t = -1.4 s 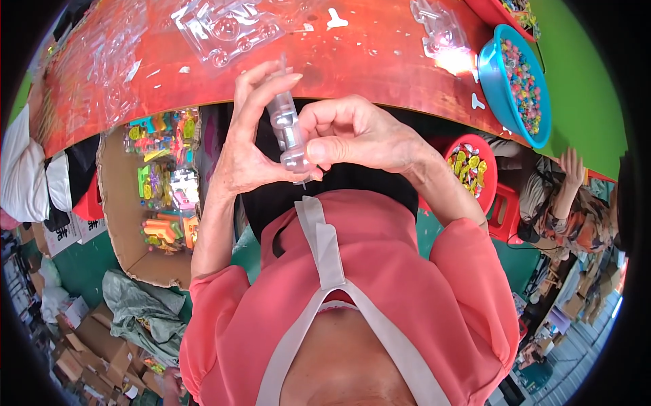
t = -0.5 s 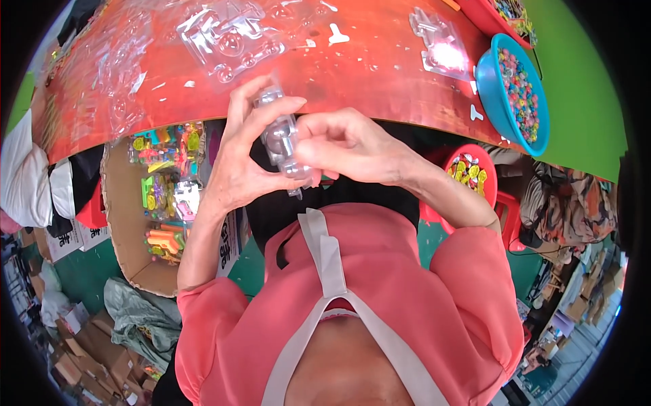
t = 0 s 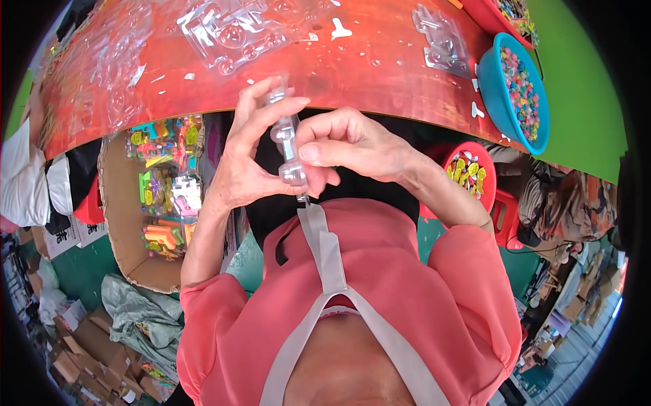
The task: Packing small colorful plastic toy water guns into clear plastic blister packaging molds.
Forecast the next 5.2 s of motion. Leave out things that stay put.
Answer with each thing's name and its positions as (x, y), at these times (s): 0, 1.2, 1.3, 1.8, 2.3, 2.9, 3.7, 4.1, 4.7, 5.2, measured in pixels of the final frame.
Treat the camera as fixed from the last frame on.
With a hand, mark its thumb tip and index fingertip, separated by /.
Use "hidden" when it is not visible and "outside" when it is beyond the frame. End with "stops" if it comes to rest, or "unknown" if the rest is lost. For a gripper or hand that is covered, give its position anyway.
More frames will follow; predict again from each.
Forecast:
clear blister mold stack: (288, 142) (188, 184) (192, 191) (301, 155) (286, 127) (274, 165) (265, 162) (313, 149) (396, 97) (384, 87)
clear blister mold: hidden (452, 42) (420, 15) (355, 18) stops
white T-shaped scrap: (340, 29) (340, 29) (340, 29) (340, 29) (340, 29) (340, 29) (385, 91) (400, 118) (475, 109) (489, 117)
left hand: (312, 192)/(302, 104) (156, 203)/(148, 197) (163, 194)/(151, 190) (268, 126)/(270, 101) (300, 144)/(255, 81) (291, 195)/(268, 112) (271, 184)/(233, 105) (331, 179)/(295, 77) (412, 106)/(442, 67) (478, 75)/(493, 77)
right hand: (300, 153)/(303, 169) (472, 56)/(472, 77) (445, 36)/(455, 46) (289, 153)/(292, 136) (302, 147)/(304, 132) (296, 196)/(281, 165) (317, 77)/(334, 47) (387, 132)/(385, 117) (455, 116)/(465, 108) (434, 127)/(453, 108)

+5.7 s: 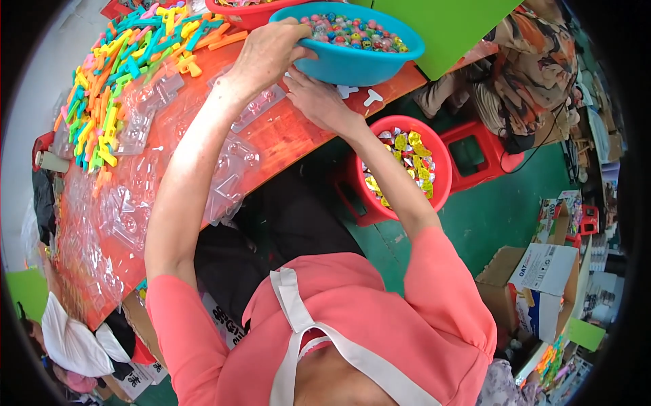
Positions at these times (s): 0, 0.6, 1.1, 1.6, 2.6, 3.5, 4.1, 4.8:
clear blister mold stack: (229, 175) (229, 175) (229, 175) (221, 163) (198, 262) (210, 265) (174, 291) (170, 259)
clear blister mold: hidden hidden hidden hidden hidden hidden (178, 63) (172, 133)
left hand: (307, 50)/(308, 33) (318, 50)/(316, 35) (319, 92)/(319, 69) (246, 202)/(200, 164) (235, 279)/(157, 238) (219, 289)/(179, 267) (168, 315)/(156, 322) (183, 289)/(128, 234)
right hand: (290, 95)/(288, 76) (344, 123)/(355, 101) (310, 162)/(306, 153) (241, 139)/(246, 130) (186, 282)/(197, 280) (192, 255)/(203, 266) (190, 85)/(185, 100) (195, 272)/(176, 263)

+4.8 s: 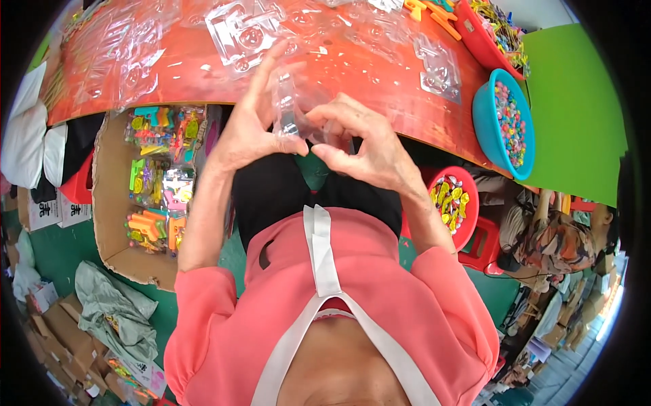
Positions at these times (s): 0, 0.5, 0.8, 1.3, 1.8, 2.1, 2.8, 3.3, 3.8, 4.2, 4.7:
clear blister mold stack: (293, 112) (315, 142) (318, 148) (318, 149) (321, 146) (317, 142) (313, 147) (296, 169) (234, 93) (346, 72) (455, 65)
clear blister mold: hidden hidden hidden hidden hidden hidden hidden (379, 140) (444, 28) hidden hidden
clear gun-shaped blister mold stack: (438, 68) (438, 68) (438, 68) (438, 68) (438, 68) (438, 68) (438, 68) (438, 68) (438, 68) (434, 102) (438, 132)
left hand: (310, 155)/(282, 43) (330, 191)/(337, 98) (333, 199)/(338, 104) (331, 199)/(339, 105) (331, 200)/(337, 102) (331, 190)/(346, 118) (296, 174)/(315, 159) (267, 206)/(277, 193) (203, 149)/(199, 140) (306, 106)/(308, 94) (435, 71)/(452, 60)
right hand: (324, 151)/(314, 123) (329, 150)/(325, 152) (328, 161)/(325, 160) (331, 161)/(322, 156) (334, 156)/(322, 154) (328, 151)/(321, 156) (331, 164)/(330, 178) (409, 131)/(406, 148) (448, 41)/(453, 33) (412, 142)/(432, 120) (457, 168)/(460, 155)

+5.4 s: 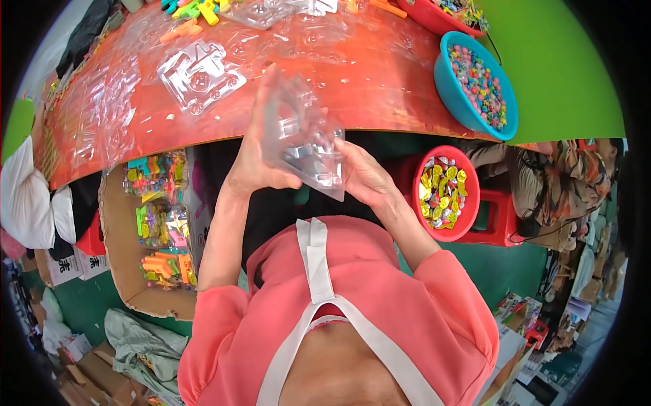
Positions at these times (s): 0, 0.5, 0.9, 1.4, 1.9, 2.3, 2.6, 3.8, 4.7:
clear gun-shaped blister mold stack: (303, 137) (295, 146) (282, 162) (268, 165) (282, 144) (311, 82) (308, 100) (267, 101) (302, 121)
left hand: (304, 187)/(273, 70) (307, 205)/(273, 93) (301, 217)/(292, 123) (296, 223)/(275, 124) (216, 211)/(175, 125) (322, 188)/(261, 87) (312, 155)/(282, 98) (268, 117)/(253, 92) (296, 144)/(285, 110)
right hand: (339, 139)/(320, 142) (305, 162)/(297, 149) (294, 157)/(297, 167) (278, 163)/(272, 171) (331, 134)/(330, 145) (336, 100)/(338, 105) (320, 123)/(317, 123) (366, 89)/(368, 79) (319, 124)/(292, 135)

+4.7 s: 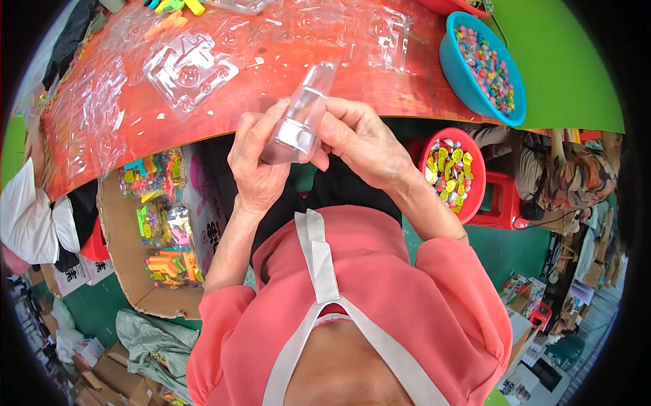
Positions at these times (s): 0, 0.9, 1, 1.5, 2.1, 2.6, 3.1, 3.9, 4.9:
clear gun-shaped blister mold stack: (303, 114) (261, 116) (254, 119) (320, 146) (273, 90) (276, 107) (287, 103) (198, 209) hidden
clear blister mold: hidden hidden hidden hidden hidden hidden hidden (124, 194) (178, 111)
left hand: (298, 136)/(284, 102) (208, 144)/(227, 108) (194, 141)/(220, 108) (50, 191)/(55, 166) (270, 109)/(253, 75) (276, 125)/(264, 91) (293, 143)/(272, 90) (90, 219)/(101, 187) (139, 126)/(139, 110)
right hand: (324, 119)/(293, 130) (251, 145)/(267, 148) (243, 146)/(262, 152) (397, 152)/(399, 164) (292, 108)/(282, 125) (283, 122)/(284, 142) (296, 120)/(293, 138) (260, 230)/(268, 231) outside

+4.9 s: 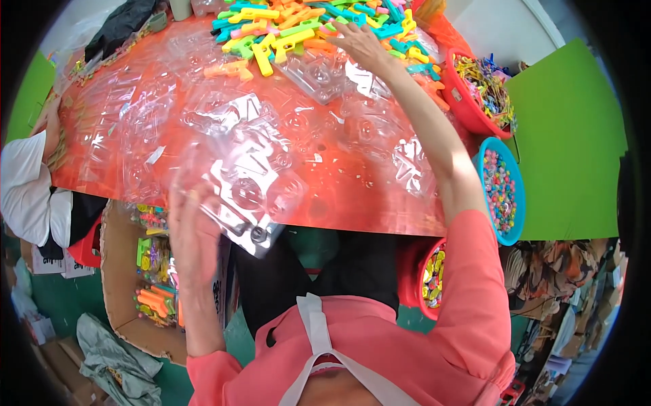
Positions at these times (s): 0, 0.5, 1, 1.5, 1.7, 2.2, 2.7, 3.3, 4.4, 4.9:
clear blister mold: (239, 193) (353, 175) hidden hidden hidden hidden hidden hidden hidden hidden
clear blister mold: (364, 77) (393, 31) (326, 197) (218, 239) (204, 236) (187, 227) (291, 185) (392, 125) outside hidden
clear blister mold: (239, 124) (239, 124) (239, 124) (239, 124) (239, 124) (230, 151) (344, 21) (457, 149) (419, 166) (377, 206)
left hand: (192, 190)/(189, 166) (340, 184)/(303, 147) (258, 171)/(293, 158) (200, 240)/(202, 235) (185, 235)/(186, 228) (165, 239)/(163, 224) (255, 176)/(258, 168) (371, 108)/(371, 105) outside (370, 234)/(396, 141)
right hand: (351, 47)/(329, 36) (432, 34)/(434, 33) (364, 142)/(363, 145) (232, 106)/(227, 94) (231, 108)/(225, 94) (208, 119)/(207, 105) (368, 29)/(373, 37) (483, 154)/(485, 159) (444, 173)/(453, 171) (400, 176)/(407, 164)

